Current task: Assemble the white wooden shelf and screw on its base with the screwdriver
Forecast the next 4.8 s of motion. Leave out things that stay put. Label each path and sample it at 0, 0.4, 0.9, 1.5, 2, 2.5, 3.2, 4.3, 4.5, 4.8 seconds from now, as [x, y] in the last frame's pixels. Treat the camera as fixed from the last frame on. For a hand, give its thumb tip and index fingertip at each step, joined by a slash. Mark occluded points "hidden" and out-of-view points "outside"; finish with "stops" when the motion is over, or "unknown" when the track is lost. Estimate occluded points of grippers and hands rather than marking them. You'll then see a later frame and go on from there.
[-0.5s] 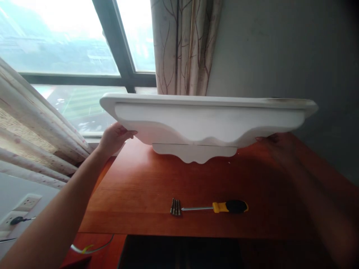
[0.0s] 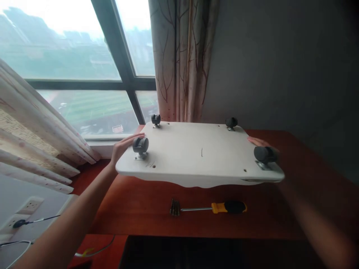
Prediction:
yellow and black screwdriver: [219, 208] [219, 208] [219, 208] [219, 208] [219, 208] [224, 208] [223, 216] [244, 214] [287, 181] [286, 153]
dark metal screw: [172, 208] [172, 208] [172, 208] [172, 208] hidden hidden [171, 209] [192, 214] [198, 210] [207, 205]
left hand: [141, 148]/[142, 142] [142, 150]/[144, 141] [131, 158]/[131, 147] [163, 213]/[168, 211] [179, 212]/[181, 212] [179, 202]/[182, 204] [176, 215]/[176, 209] [196, 218]/[193, 215] [233, 199]/[229, 195] [249, 178]/[247, 179]
right hand: [255, 149]/[247, 141] [253, 151]/[244, 144] [273, 151]/[278, 138] [231, 214]/[221, 203] [232, 212]/[222, 204] [235, 215]/[227, 206] [236, 224]/[226, 213] [281, 223]/[261, 199] [329, 160]/[305, 143] [294, 121]/[279, 115]

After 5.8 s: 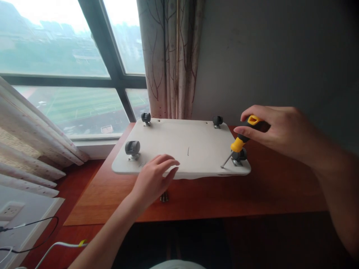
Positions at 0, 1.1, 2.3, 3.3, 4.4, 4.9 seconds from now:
yellow and black screwdriver: [238, 144] [238, 148] [243, 161] [206, 203] [224, 203] [221, 206]
dark metal screw: [162, 197] [162, 197] [162, 197] hidden [168, 206] [169, 209]
left hand: [176, 168]/[180, 167] [149, 175]/[151, 175] [153, 194]/[158, 191] [166, 200]/[171, 200] [173, 207]/[173, 208] [173, 209]/[175, 210]
right hand: [238, 130]/[240, 123] [244, 133]/[247, 129] [263, 152]/[265, 142] [226, 204]/[225, 195] [251, 205]/[249, 193] [252, 210]/[250, 200]

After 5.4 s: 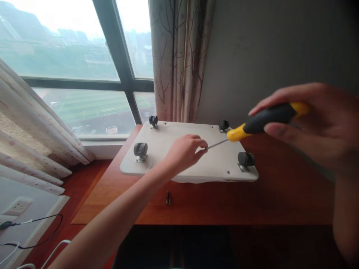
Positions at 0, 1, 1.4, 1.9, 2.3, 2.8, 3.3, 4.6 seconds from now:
yellow and black screwdriver: [238, 133] [221, 106] [223, 107] [223, 107] [222, 107] [220, 107] [224, 108] [221, 107]
dark metal screw: [204, 149] [212, 131] [214, 126] stops
left hand: [206, 150]/[207, 151] [212, 126]/[213, 125] [199, 127]/[199, 124] [134, 178]/[137, 173] [139, 183]/[141, 173] stops
right hand: [257, 119]/[254, 99] [221, 96]/[220, 91] [220, 96]/[225, 93] [223, 94]/[226, 93] [219, 94]/[224, 93] [217, 96]/[220, 94] [224, 95]/[226, 93] [219, 96]/[222, 92]

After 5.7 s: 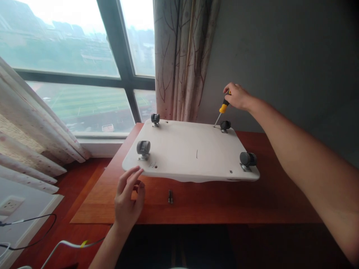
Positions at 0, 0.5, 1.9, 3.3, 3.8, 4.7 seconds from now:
yellow and black screwdriver: [223, 108] [223, 107] [225, 140] [222, 192] [221, 195] [173, 168]
dark metal screw: [169, 197] [169, 197] [169, 197] [154, 184] [157, 164] [160, 165]
left hand: [142, 183]/[144, 171] [142, 183]/[144, 171] [153, 195]/[161, 189] [159, 183]/[162, 181] [157, 165]/[159, 164] unknown
right hand: [222, 98]/[223, 94] [222, 98]/[221, 93] [241, 130]/[243, 122] [244, 188]/[242, 178] [242, 190]/[240, 180] [205, 197]/[200, 181]

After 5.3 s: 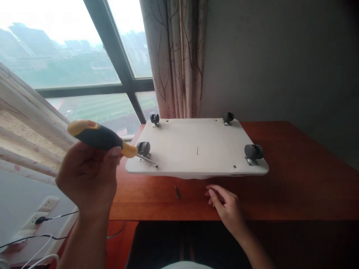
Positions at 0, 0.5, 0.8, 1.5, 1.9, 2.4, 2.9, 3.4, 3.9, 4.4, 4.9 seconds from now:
yellow and black screwdriver: [127, 149] [129, 150] [130, 150] [135, 151] [142, 157] [133, 138] [138, 136] [140, 141] [140, 141] [137, 142] [139, 145]
left hand: [124, 148]/[104, 142] [125, 148]/[105, 142] [125, 149]/[104, 141] [133, 153]/[113, 147] [144, 161]/[122, 145] [128, 130]/[110, 116] [125, 121]/[123, 109] [119, 117]/[132, 113] [116, 111]/[126, 107] [103, 110]/[124, 115] [109, 112]/[122, 112]
right hand: [211, 192]/[206, 190] [211, 193]/[206, 191] [211, 193]/[206, 191] [211, 194]/[206, 191] [211, 193]/[206, 192] [210, 193]/[205, 192] [212, 188]/[216, 168] stops

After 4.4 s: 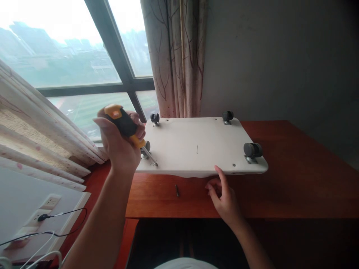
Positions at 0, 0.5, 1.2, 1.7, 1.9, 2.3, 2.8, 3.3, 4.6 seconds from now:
yellow and black screwdriver: [137, 140] [139, 143] [146, 143] [143, 139] [143, 142] [144, 141] [145, 141] [141, 140] [141, 144]
left hand: [104, 108]/[124, 114] [110, 111]/[122, 111] [119, 116]/[136, 116] [120, 117]/[134, 117] [108, 110]/[133, 110] [117, 115]/[130, 115] [123, 115]/[133, 113] [125, 116]/[126, 114] [112, 113]/[128, 115]

